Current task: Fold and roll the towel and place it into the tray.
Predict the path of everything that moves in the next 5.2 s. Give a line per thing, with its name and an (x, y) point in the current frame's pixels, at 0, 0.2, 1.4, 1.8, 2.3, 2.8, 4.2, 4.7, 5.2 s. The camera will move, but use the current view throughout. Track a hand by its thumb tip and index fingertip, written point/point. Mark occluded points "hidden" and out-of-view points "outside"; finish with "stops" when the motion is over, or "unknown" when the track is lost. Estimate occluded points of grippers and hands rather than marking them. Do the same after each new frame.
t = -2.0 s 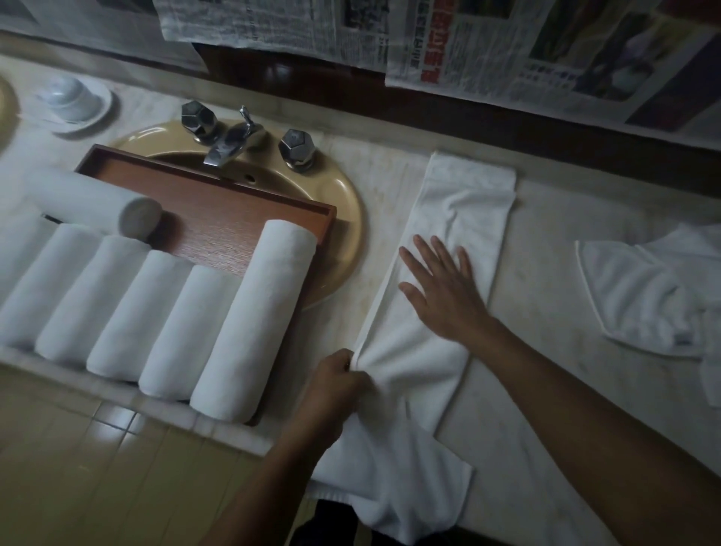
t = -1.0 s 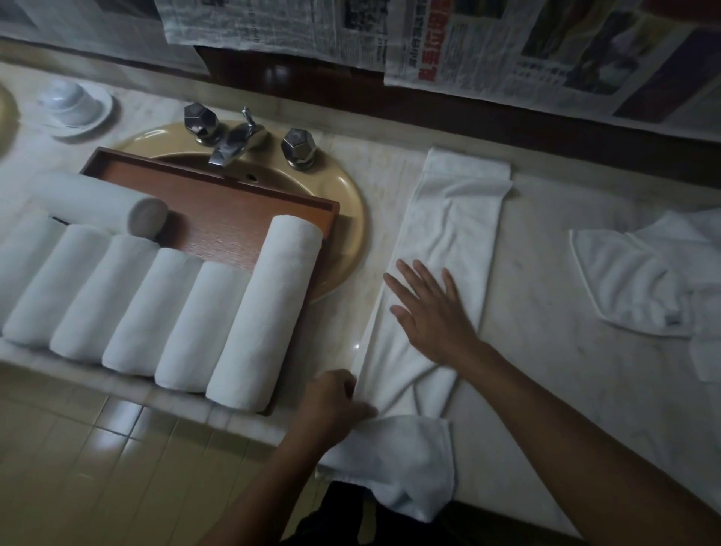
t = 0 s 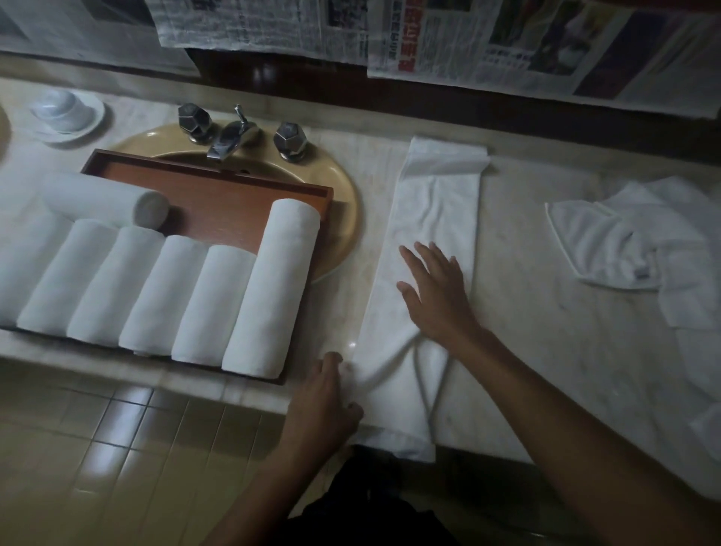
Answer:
white hand towel: (419, 295) (419, 296) (421, 321) (421, 324) (423, 332) (421, 326) (431, 336) (433, 345) (438, 318)
left hand: (352, 407)/(345, 370) (364, 400)/(358, 363) (374, 463)/(378, 451) (368, 460)/(362, 453) (372, 480)/(370, 464) (358, 486)/(357, 476) (372, 481)/(381, 474) (352, 502)/(347, 478) (411, 379)/(412, 343)
right hand: (404, 286)/(406, 254) (428, 358)/(422, 340) (435, 506)/(432, 486) (427, 512)/(434, 493) (428, 520)/(446, 493) (416, 476)/(451, 459) (465, 534)/(474, 516) outside/(462, 521) (438, 390)/(454, 354)

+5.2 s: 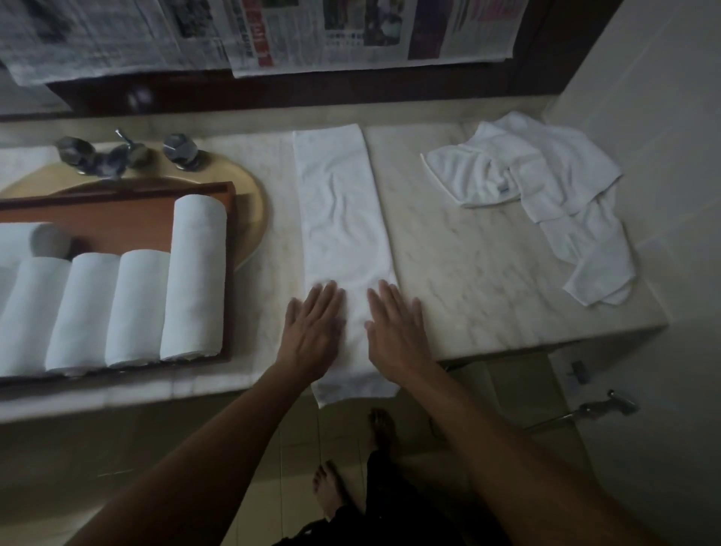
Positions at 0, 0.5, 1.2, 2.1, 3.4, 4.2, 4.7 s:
white hand towel: (348, 259) (346, 243) (346, 217) (349, 227) (351, 234) (353, 227) (356, 229)
left hand: (341, 318)/(337, 291) (338, 264)/(329, 239) (325, 244)/(318, 219) (327, 322)/(319, 328) (327, 280)/(324, 286) (329, 260)/(314, 258) (351, 254)/(339, 227)
right hand: (369, 322)/(376, 290) (357, 264)/(361, 236) (357, 233)/(361, 200) (399, 322)/(394, 320) (363, 287)/(365, 262) (364, 255)/(367, 229) (377, 251)/(381, 226)

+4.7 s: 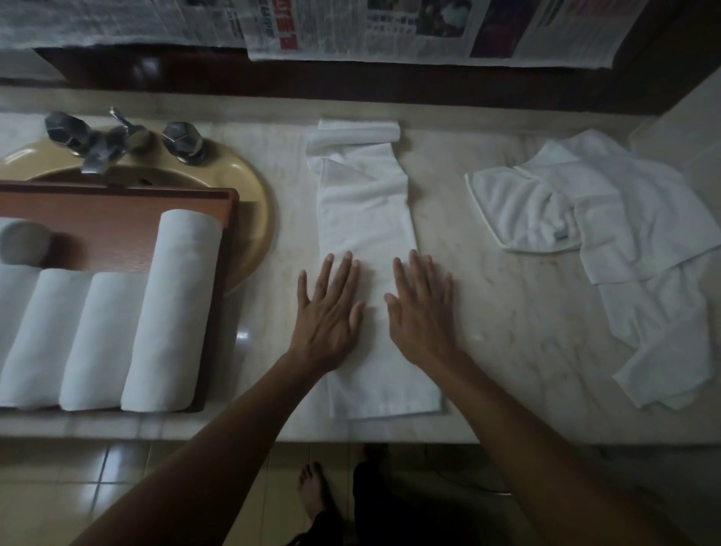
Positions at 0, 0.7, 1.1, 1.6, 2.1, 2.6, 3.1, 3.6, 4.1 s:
white hand towel: (370, 272) (372, 286) (364, 297) (355, 305) (358, 303) (361, 294) (362, 294) (359, 288) (359, 287)
left hand: (359, 301)/(351, 263) (357, 409)/(347, 359) (303, 448)/(329, 434) (298, 438)/(302, 436) (308, 417)/(307, 408) (303, 448)/(319, 441) (299, 432)/(317, 427) (306, 401)/(307, 398) (298, 427)/(315, 410)
right hand: (392, 297)/(403, 265) (381, 401)/(388, 357) (399, 447)/(381, 408) (398, 430)/(389, 414) (393, 431)/(394, 424) (396, 454)/(375, 438) (398, 439)/(379, 426) (386, 403)/(387, 399) (395, 426)/(375, 398)

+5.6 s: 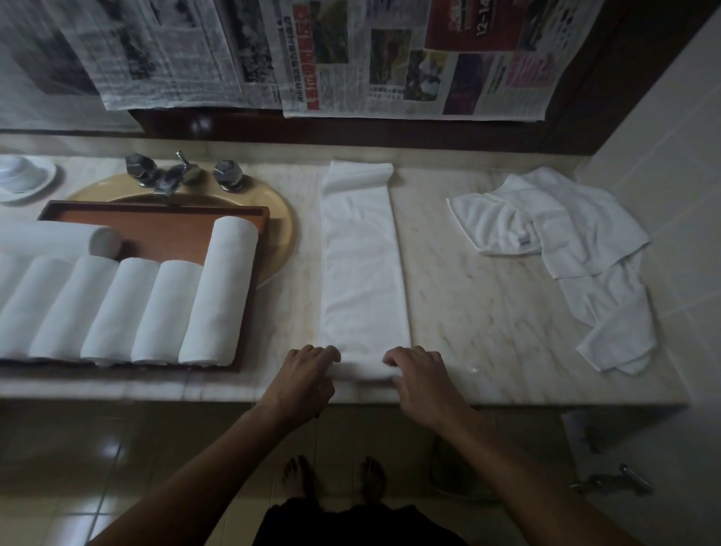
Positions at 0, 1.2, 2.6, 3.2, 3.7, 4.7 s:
left hand: (323, 382)/(335, 366) (316, 392)/(343, 348) (355, 380)/(355, 341) (331, 384)/(341, 359) (332, 354)/(326, 349) (337, 368)/(342, 331)
right hand: (398, 377)/(384, 362) (396, 380)/(371, 348) (388, 373)/(382, 341) (395, 383)/(394, 358) (398, 358)/(395, 346) (394, 368)/(385, 330)

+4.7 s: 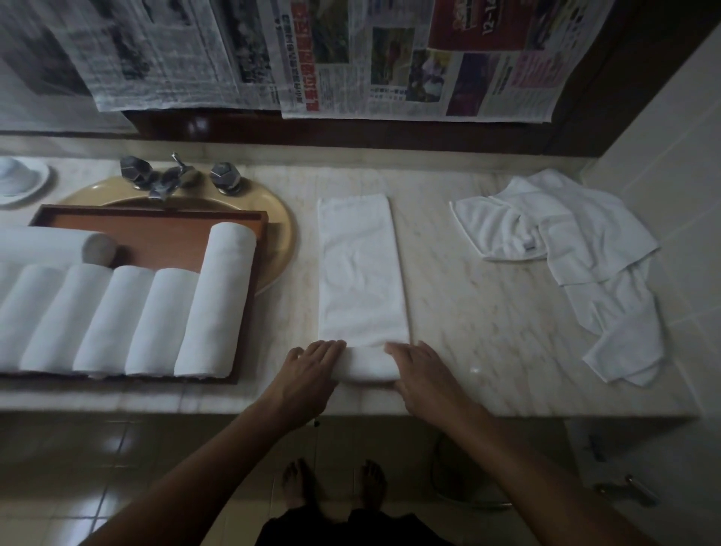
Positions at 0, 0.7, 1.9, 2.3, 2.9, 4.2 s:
white hand towel: (360, 293) (359, 302) (358, 322) stops
left hand: (337, 380)/(342, 341) (329, 369)/(330, 356) (340, 394)/(340, 372) (340, 368)/(335, 350) (334, 364)/(331, 357) (357, 374)/(350, 342)
right hand: (396, 378)/(386, 340) (392, 368)/(392, 354) (379, 390)/(376, 366) (369, 399)/(364, 359) (363, 370)/(357, 348) (354, 275)/(356, 252)

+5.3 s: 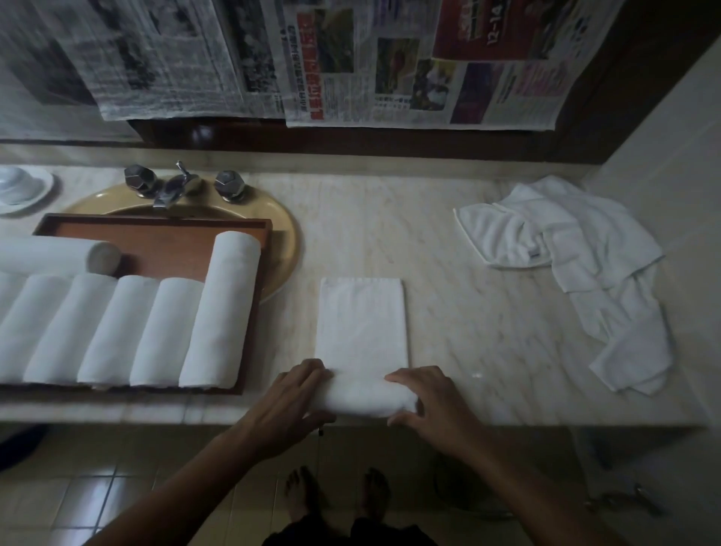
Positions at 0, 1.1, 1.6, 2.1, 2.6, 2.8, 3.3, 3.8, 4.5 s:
white hand towel: (362, 355) (358, 337) (360, 363) (359, 368) (356, 355) (355, 355) (362, 374) (353, 357) (343, 357)
left hand: (337, 415)/(335, 373) (345, 398)/(345, 350) (341, 404)/(344, 354) (342, 404)/(341, 368) (349, 389)/(344, 340) (340, 400)/(344, 350) (348, 394)/(348, 353) (330, 351)/(320, 353) (315, 339)/(305, 328)
right hand: (386, 419)/(386, 376) (375, 389)/(365, 337) (369, 404)/(370, 358) (373, 393)/(380, 347) (376, 404)/(359, 345) (373, 386)/(355, 336) (381, 425)/(361, 363) (377, 375)/(352, 331) (372, 345)/(382, 328)

